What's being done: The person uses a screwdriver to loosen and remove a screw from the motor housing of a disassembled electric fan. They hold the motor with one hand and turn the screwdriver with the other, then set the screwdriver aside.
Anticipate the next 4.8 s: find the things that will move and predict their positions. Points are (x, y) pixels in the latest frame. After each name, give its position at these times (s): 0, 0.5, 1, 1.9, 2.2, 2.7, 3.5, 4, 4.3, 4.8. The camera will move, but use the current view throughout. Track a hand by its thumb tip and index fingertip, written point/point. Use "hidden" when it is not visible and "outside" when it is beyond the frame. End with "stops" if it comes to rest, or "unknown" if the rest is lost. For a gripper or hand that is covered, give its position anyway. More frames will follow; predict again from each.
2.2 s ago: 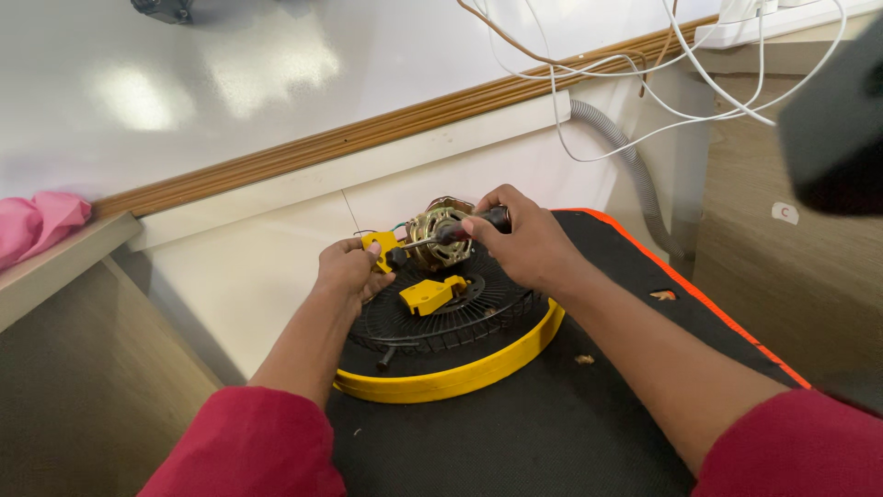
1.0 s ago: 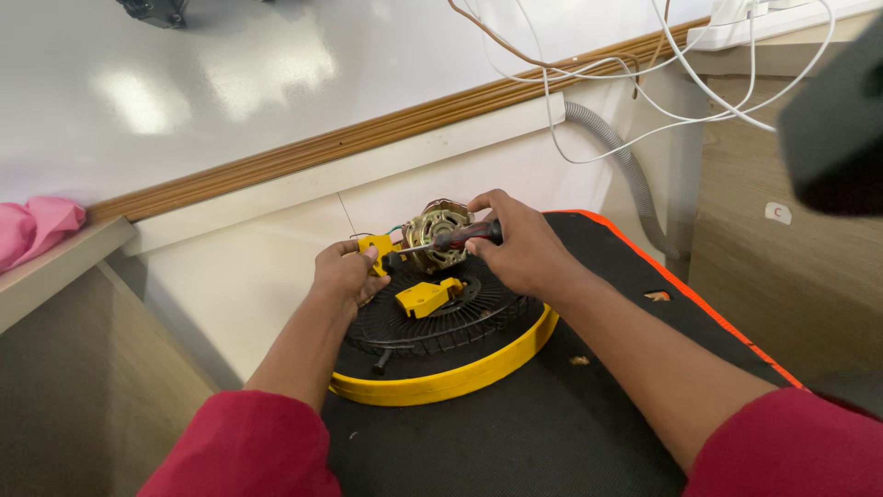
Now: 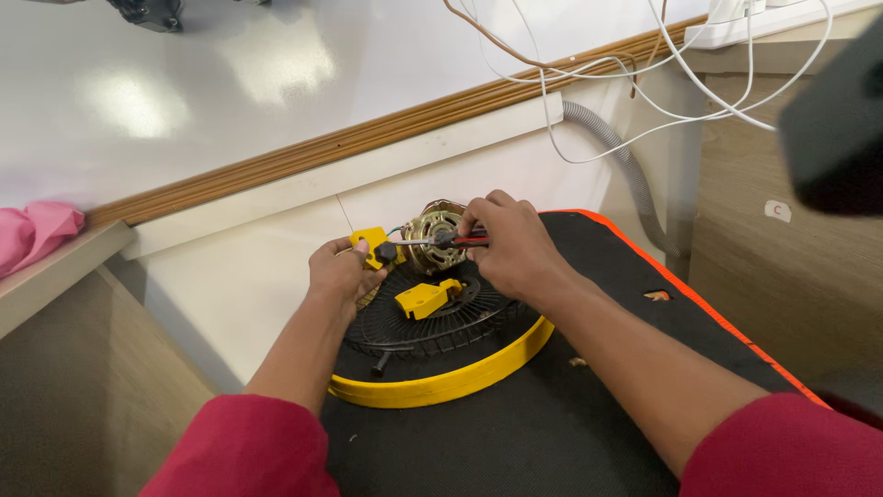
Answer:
black and red screwdriver: (444, 239) (454, 212) (447, 222) (417, 236) (404, 245) (417, 234) (426, 221) (424, 225) (417, 222) (412, 214)
yellow switch housing with black knob: (373, 247) (366, 250) (365, 256) (355, 249) (351, 252) (354, 250) (357, 249) (355, 249) (357, 250) (351, 232)
left hand: (363, 246)/(356, 245) (350, 246)/(362, 235) (361, 229)/(363, 241) (330, 226)/(364, 233) (326, 231)/(357, 234) (331, 229)/(356, 236) (335, 223)/(365, 237) (333, 224)/(361, 236) (332, 223)/(361, 238) (330, 214)/(347, 212)
right hand: (472, 256)/(468, 233) (483, 196)/(488, 205) (474, 200)/(483, 214) (428, 252)/(437, 235) (417, 260)/(421, 242) (432, 255)/(441, 236) (435, 237)/(444, 219) (428, 240)/(433, 219) (424, 243)/(432, 211) (422, 239)/(426, 201)

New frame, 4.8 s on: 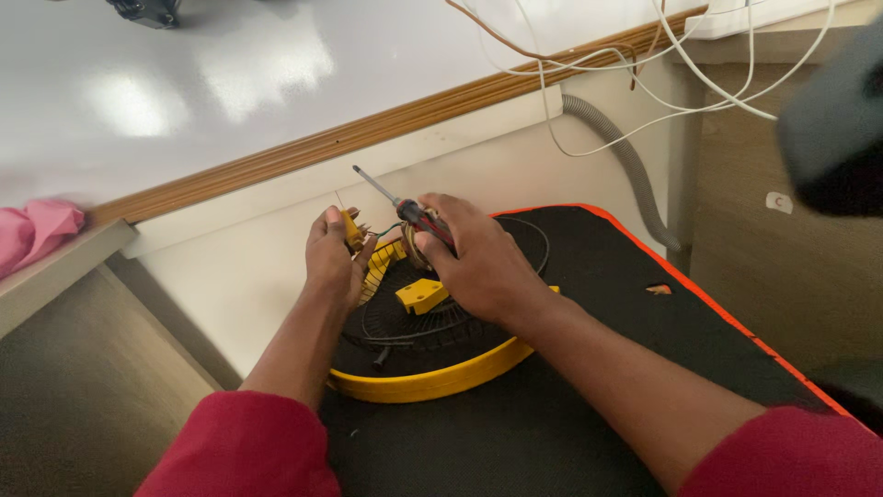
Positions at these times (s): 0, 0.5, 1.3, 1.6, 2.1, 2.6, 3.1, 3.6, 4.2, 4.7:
black and red screwdriver: (410, 211) (407, 248) (417, 234) (422, 214) (416, 254) (418, 233) (411, 263) (411, 245) (408, 270) (417, 250)
yellow switch housing with black knob: (350, 229) (349, 233) (363, 233) (364, 236) (364, 240) (365, 243) (361, 242) (361, 243) (359, 246) (368, 246)
left hand: (329, 211)/(346, 209) (331, 214)/(344, 212) (327, 220)/(362, 222) (328, 221)/(361, 223) (332, 225)/(361, 227) (330, 225)/(363, 228) (328, 225)/(362, 230) (326, 224)/(359, 229) (321, 226)/(360, 233) (350, 214)/(366, 227)
right hand: (420, 236)/(424, 198) (423, 268)/(421, 241) (423, 240)/(421, 216) (430, 222)/(433, 203) (424, 276)/(419, 245) (428, 253)/(426, 224) (422, 281)/(415, 251) (423, 264)/(417, 228) (424, 287)/(410, 256) (427, 268)/(431, 233)

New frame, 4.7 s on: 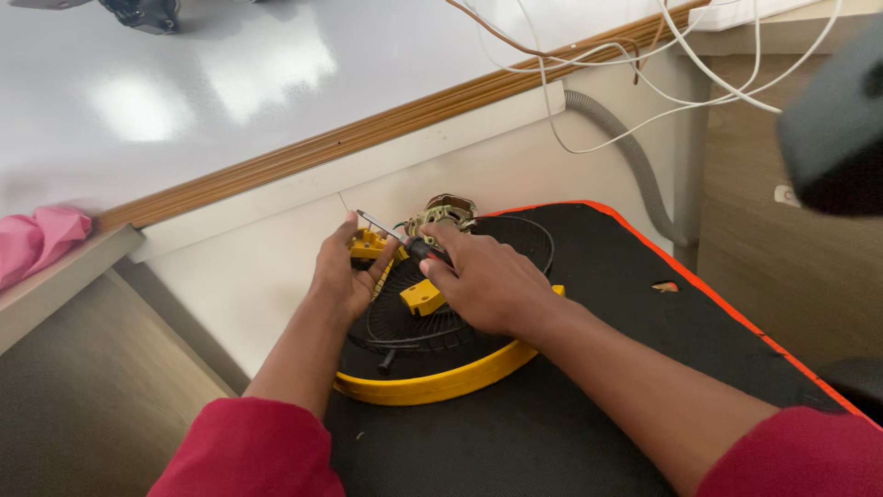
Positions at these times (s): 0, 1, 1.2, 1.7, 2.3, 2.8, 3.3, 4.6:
black and red screwdriver: (417, 248) (422, 254) (424, 241) (430, 228) (430, 232) (424, 245) (420, 238) (418, 260)
yellow switch housing with black knob: (368, 244) (372, 254) (365, 255) (358, 263) (374, 273) (374, 267) (378, 255) (363, 256)
left hand: (350, 213)/(366, 225) (374, 220)/(378, 241) (369, 223)/(373, 241) (348, 229)/(360, 239) (374, 238)/(387, 252) (378, 240)/(384, 246) (369, 239)/(374, 239) (364, 234)/(358, 234)
right hand: (427, 267)/(430, 231) (432, 270)/(439, 224) (434, 258)/(442, 220) (437, 237)/(449, 215) (435, 247)/(451, 219) (433, 262)/(444, 222) (429, 260)/(434, 224) (436, 279)/(431, 254)

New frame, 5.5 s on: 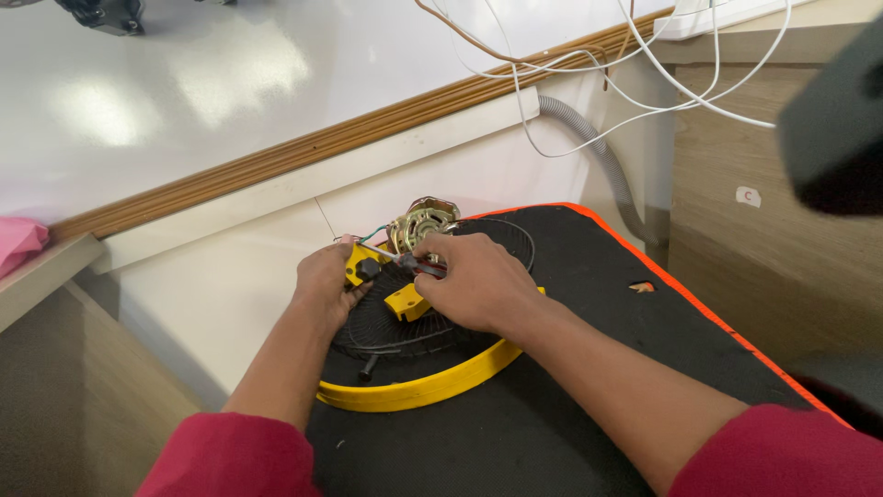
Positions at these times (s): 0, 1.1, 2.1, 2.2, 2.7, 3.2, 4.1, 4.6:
black and red screwdriver: (407, 262) (427, 235) (420, 245) (420, 244) (421, 235) (415, 242) (421, 238) (423, 238)
left hand: (348, 236)/(357, 242) (364, 243)/(371, 248) (367, 249)/(370, 256) (367, 251)/(369, 256) (369, 245)/(373, 252) (344, 238)/(360, 250) stops
right hand: (422, 280)/(418, 258) (457, 202)/(466, 220) (426, 247)/(438, 230) (431, 246)/(449, 233) (428, 230)/(448, 217) (429, 236)/(428, 228) (435, 231)/(449, 214) (431, 232)/(443, 219)

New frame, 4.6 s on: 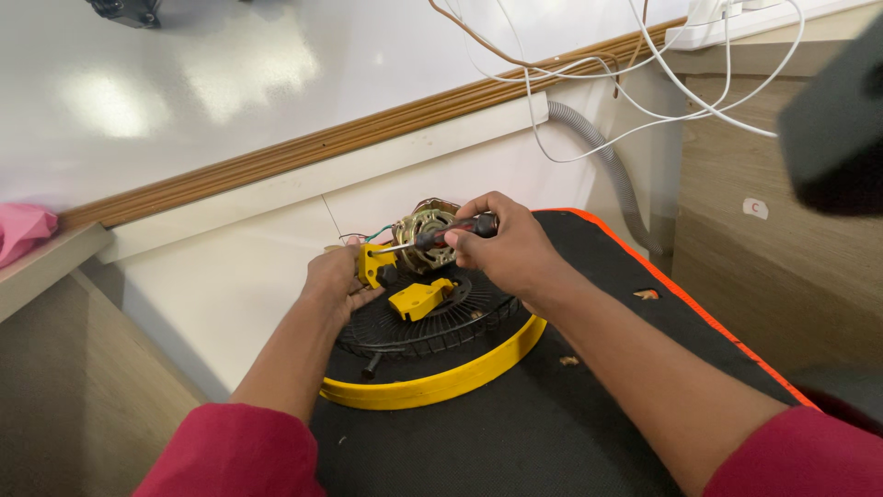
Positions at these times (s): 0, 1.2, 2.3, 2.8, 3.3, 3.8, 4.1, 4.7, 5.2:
black and red screwdriver: (436, 237) (439, 240) (441, 235) (445, 234) (440, 240) (454, 232) (445, 235) stops
left hand: (358, 239)/(368, 249) (369, 239)/(380, 250) (376, 248)/(380, 247) (374, 243)/(377, 243) (368, 245)/(371, 245) (383, 244)/(385, 244) (375, 246)/(380, 246) stops
right hand: (444, 232)/(456, 219) (456, 208)/(473, 225) (487, 181)/(479, 215) (469, 213)/(478, 211) (466, 215)/(480, 228) (498, 193)/(501, 215) (466, 221)/(472, 209) (471, 217)/(483, 231) (472, 221)/(481, 232)

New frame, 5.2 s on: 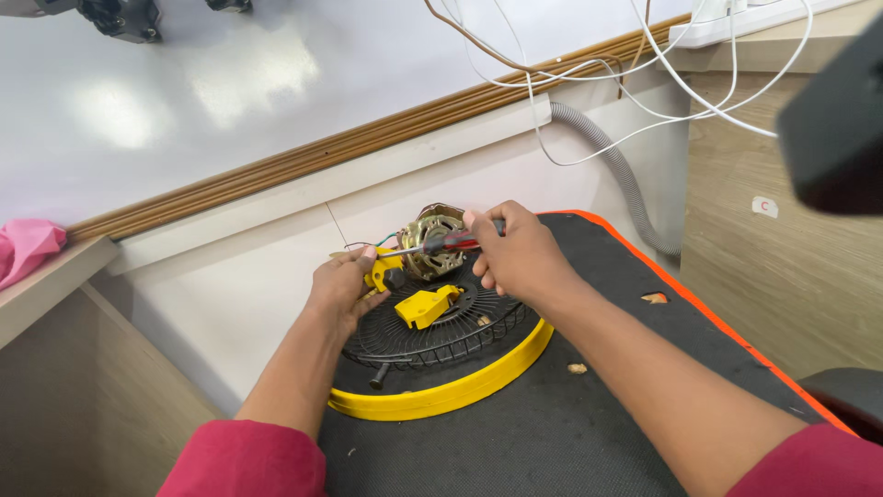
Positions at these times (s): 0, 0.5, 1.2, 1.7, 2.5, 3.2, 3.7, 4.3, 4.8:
black and red screwdriver: (441, 243) (439, 244) (452, 240) (444, 245) (442, 246) (451, 258) (463, 242) (451, 250) (454, 245)
yellow switch housing with black knob: (385, 271) (385, 268) (391, 275) (387, 272) (387, 274) (393, 285) stops
left hand: (372, 249)/(377, 250) (371, 249)/(374, 248) (382, 255)/(389, 258) (373, 251)/(381, 254) (377, 251)/(382, 253) (383, 261)/(391, 266) (389, 255)/(399, 259) (382, 259)/(392, 264) (382, 259)/(391, 265)
right hand: (473, 226)/(483, 236) (459, 231)/(468, 230) (484, 202)/(496, 221) (474, 229)/(485, 237) (465, 228)/(483, 227) (471, 240)/(490, 238) (494, 199)/(504, 237) (464, 231)/(480, 232) (476, 240)/(481, 223)

